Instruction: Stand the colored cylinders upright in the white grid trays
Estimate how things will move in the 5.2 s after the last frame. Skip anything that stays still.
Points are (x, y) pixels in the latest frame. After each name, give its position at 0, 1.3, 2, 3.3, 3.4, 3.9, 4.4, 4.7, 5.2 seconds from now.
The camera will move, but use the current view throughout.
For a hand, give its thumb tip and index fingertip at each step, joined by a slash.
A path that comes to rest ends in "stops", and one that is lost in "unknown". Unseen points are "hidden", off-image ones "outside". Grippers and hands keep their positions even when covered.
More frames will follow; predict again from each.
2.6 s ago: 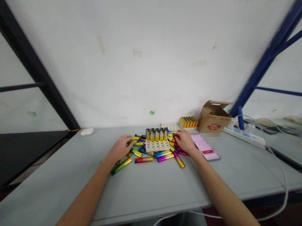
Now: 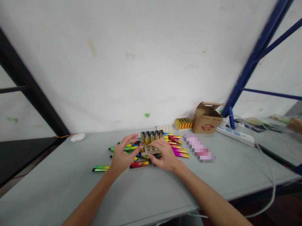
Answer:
silver and gold lighter: hidden (167, 133) (167, 138) (168, 137) (167, 138) (170, 135) (172, 137) (171, 136) (169, 139)
left hand: (141, 145)/(137, 135) (135, 144)/(135, 143) (135, 145)/(136, 143) stops
right hand: (150, 155)/(148, 148) (163, 134)/(163, 139) (167, 133)/(167, 144) (165, 136)/(164, 137) (164, 137)/(164, 138) (166, 132)/(169, 141) (171, 130)/(174, 143) (171, 130)/(173, 142) (167, 133)/(170, 144)

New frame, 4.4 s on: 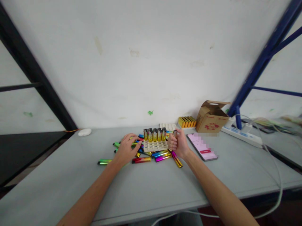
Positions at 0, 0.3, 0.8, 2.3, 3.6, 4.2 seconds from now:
silver and gold lighter: (175, 134) (174, 134) (171, 136) (162, 135) hidden hidden
right hand: (174, 128)/(177, 140) (174, 128)/(176, 139) (170, 131)/(172, 142) (162, 137)/(158, 136) (171, 129)/(169, 130) (175, 128)/(173, 129)

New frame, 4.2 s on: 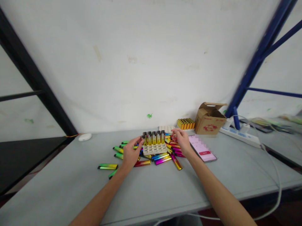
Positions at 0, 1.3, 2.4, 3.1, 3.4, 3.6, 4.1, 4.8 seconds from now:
blue and gold lighter: hidden (169, 135) (172, 132) (175, 133) (171, 136) (170, 137) (169, 141) (169, 141)
left hand: (142, 141)/(142, 138) (133, 140)/(133, 139) (134, 141)/(135, 140) (134, 142)/(135, 141) (133, 142)/(133, 141) (132, 142)/(132, 138) (126, 137)/(126, 138) (136, 150)/(137, 146)
right hand: (174, 131)/(172, 131) (166, 141)/(168, 144) (176, 134)/(175, 132) (174, 134)/(172, 130) (171, 138)/(170, 135) (170, 139)/(169, 136) (171, 137)/(170, 135) (172, 138)/(172, 139)

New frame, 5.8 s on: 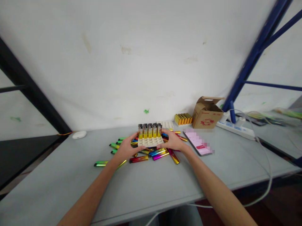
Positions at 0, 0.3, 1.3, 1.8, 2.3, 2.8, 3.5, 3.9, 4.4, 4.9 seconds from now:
white grid tray with upright lighters: (151, 139) (144, 131) (148, 142) stops
blue and gold lighter: hidden hidden hidden hidden (163, 139) (168, 130) (171, 131) (172, 130) (172, 132) (174, 129)
left hand: (144, 146)/(139, 133) (138, 139)/(131, 125) (142, 150)/(138, 136) (142, 151)/(137, 136) (142, 150)/(138, 136) (142, 150)/(137, 136) (141, 150)/(136, 136) (141, 149)/(137, 135) (141, 150)/(134, 132) (140, 151)/(136, 134)
right hand: (157, 148)/(157, 132) (152, 139)/(152, 122) (156, 150)/(155, 132) (162, 145)/(162, 142) (162, 139)/(161, 142) (168, 127)/(166, 130) (167, 129)/(166, 128) (172, 123)/(170, 131) (172, 123)/(171, 132) (176, 122)/(172, 125)

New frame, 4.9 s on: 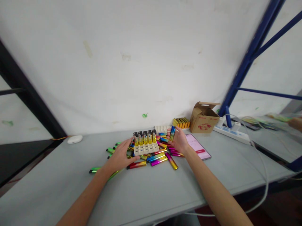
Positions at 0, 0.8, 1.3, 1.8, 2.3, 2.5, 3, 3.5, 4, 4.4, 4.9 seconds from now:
blue and gold lighter: (172, 134) (170, 136) (172, 134) (172, 135) (170, 137) (170, 137) (168, 132) (165, 140) (164, 141) (165, 143) (165, 144)
left hand: (138, 156)/(134, 138) (138, 156)/(134, 138) (138, 153)/(131, 138) (137, 155)/(131, 141) (137, 155)/(134, 143) (137, 155)/(134, 143) (131, 156)/(128, 142) (130, 150)/(130, 148) (128, 150)/(129, 149) (128, 150)/(129, 148) (129, 149)/(129, 146)
right hand: (175, 126)/(170, 129) (173, 128)/(168, 132) (172, 127)/(171, 135) (172, 128)/(170, 134) (172, 128)/(168, 134) (171, 128)/(167, 134) (166, 132)/(164, 133) (163, 142)/(163, 139) (161, 144)/(161, 140) (166, 138)/(165, 138) (166, 140)/(167, 141)

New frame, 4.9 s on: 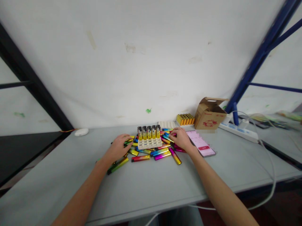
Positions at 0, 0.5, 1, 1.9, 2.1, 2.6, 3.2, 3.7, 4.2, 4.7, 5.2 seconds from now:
blue and gold lighter: (168, 131) (172, 127) (172, 130) (174, 132) (173, 132) (171, 133) (166, 135) (166, 134) (168, 130) (162, 133) (160, 133)
left hand: (133, 142)/(133, 140) (132, 141)/(132, 139) (127, 137)/(127, 137) (128, 137)/(128, 136) (129, 137)/(128, 137) (129, 137)/(128, 137) (130, 137)/(130, 138) (134, 139)/(134, 139) (142, 147)/(138, 135) (142, 149)/(138, 136) (143, 148)/(140, 137)
right hand: (169, 136)/(170, 137) (172, 127)/(171, 128) (170, 129)/(167, 129) (173, 127)/(175, 135) (172, 127)/(174, 135) (170, 128)/(172, 136) (166, 131)/(163, 134) (167, 129)/(161, 129) (166, 128)/(163, 128) (162, 135)/(159, 131) (162, 135)/(161, 130)

